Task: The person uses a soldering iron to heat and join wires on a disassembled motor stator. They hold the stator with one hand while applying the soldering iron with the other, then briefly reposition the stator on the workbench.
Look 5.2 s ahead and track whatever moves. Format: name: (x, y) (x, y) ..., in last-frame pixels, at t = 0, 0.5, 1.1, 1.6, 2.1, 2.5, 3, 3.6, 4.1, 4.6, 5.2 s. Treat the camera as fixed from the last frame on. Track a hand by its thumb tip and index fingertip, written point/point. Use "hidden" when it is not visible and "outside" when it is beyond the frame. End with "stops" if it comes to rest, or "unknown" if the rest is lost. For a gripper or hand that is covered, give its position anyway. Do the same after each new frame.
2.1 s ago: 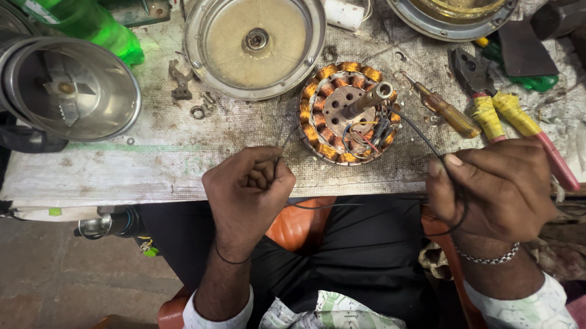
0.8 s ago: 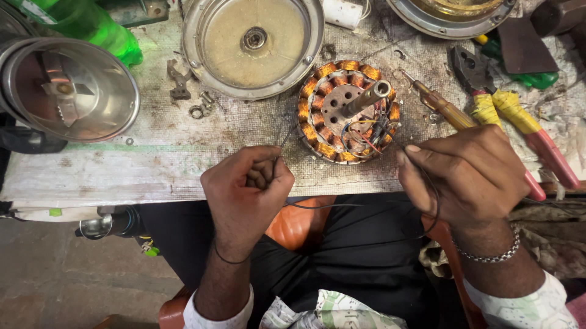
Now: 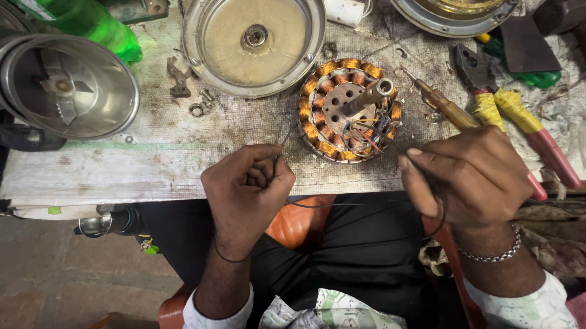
black test lead wire: (432, 183) (432, 183) (432, 178) (428, 180) (435, 179) (434, 176) (433, 174) (447, 166) (470, 152) (489, 168) (460, 159)
right hand: (407, 151)/(418, 156) (405, 149)/(419, 157) (410, 146)/(420, 152) (402, 148)/(415, 156) (412, 148)/(423, 155) (415, 149)/(425, 154) (413, 144)/(427, 150) (425, 133)/(434, 144) (444, 119)/(456, 120) (469, 137)/(481, 147) (432, 131)/(452, 139)

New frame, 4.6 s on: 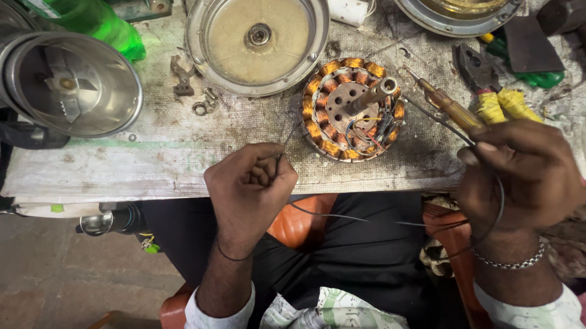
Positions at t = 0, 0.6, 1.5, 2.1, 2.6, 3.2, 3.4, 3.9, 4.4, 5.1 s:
black test lead wire: (491, 168) (463, 158) (464, 155) (463, 150) (466, 147) (483, 152) (508, 163) (489, 155) (501, 150) (490, 156)
right hand: (471, 136)/(483, 146) (434, 131)/(454, 138) (435, 127)/(444, 126) (432, 114)/(448, 124) (436, 111)/(445, 117) (455, 136)/(449, 130) (463, 141)/(459, 135) (454, 136)/(451, 133) (463, 127)/(463, 129) (453, 138)/(450, 126)

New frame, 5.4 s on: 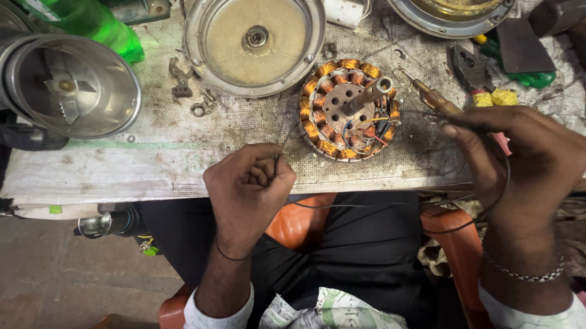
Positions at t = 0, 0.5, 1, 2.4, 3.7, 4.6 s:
black test lead wire: (502, 154) (520, 137) (476, 123) (469, 132) (471, 135) (475, 137)
right hand: (449, 119)/(456, 120) (476, 119)/(477, 111) (447, 92)/(455, 92) (437, 100)/(453, 113) (433, 102)/(449, 111) (432, 99)/(446, 110)

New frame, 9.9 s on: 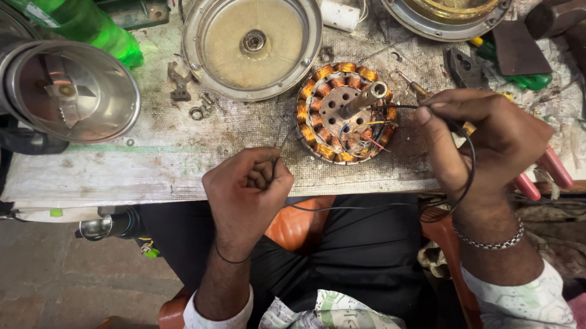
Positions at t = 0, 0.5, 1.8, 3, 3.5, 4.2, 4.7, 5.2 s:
black test lead wire: (470, 141) (472, 143) (573, 133) (512, 148) (512, 148) (513, 148) (511, 147) (503, 148)
right hand: (428, 102)/(442, 114) (429, 103)/(442, 117) (545, 102)/(528, 108) (478, 120)/(505, 125) (480, 119)/(507, 125) (479, 119)/(506, 122) (482, 123)/(508, 129) (453, 103)/(482, 95)

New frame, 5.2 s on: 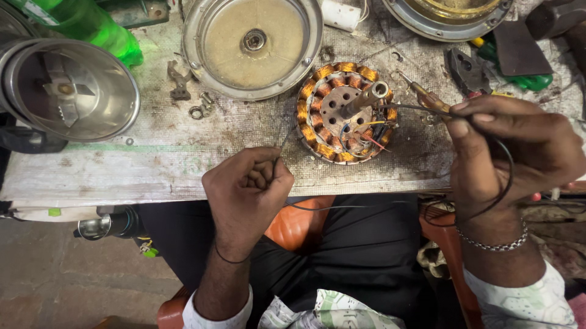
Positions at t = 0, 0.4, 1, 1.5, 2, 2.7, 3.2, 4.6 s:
black test lead wire: (504, 148) (515, 148) (494, 153) (465, 169) (455, 178) (428, 182) (425, 187) (426, 188)
right hand: (454, 103)/(483, 96) (480, 113)/(502, 119) (454, 119)/(477, 124) (436, 132)/(449, 140) (426, 137)/(444, 148) (400, 153)/(426, 166) (400, 162)/(421, 169) (397, 160)/(421, 171)

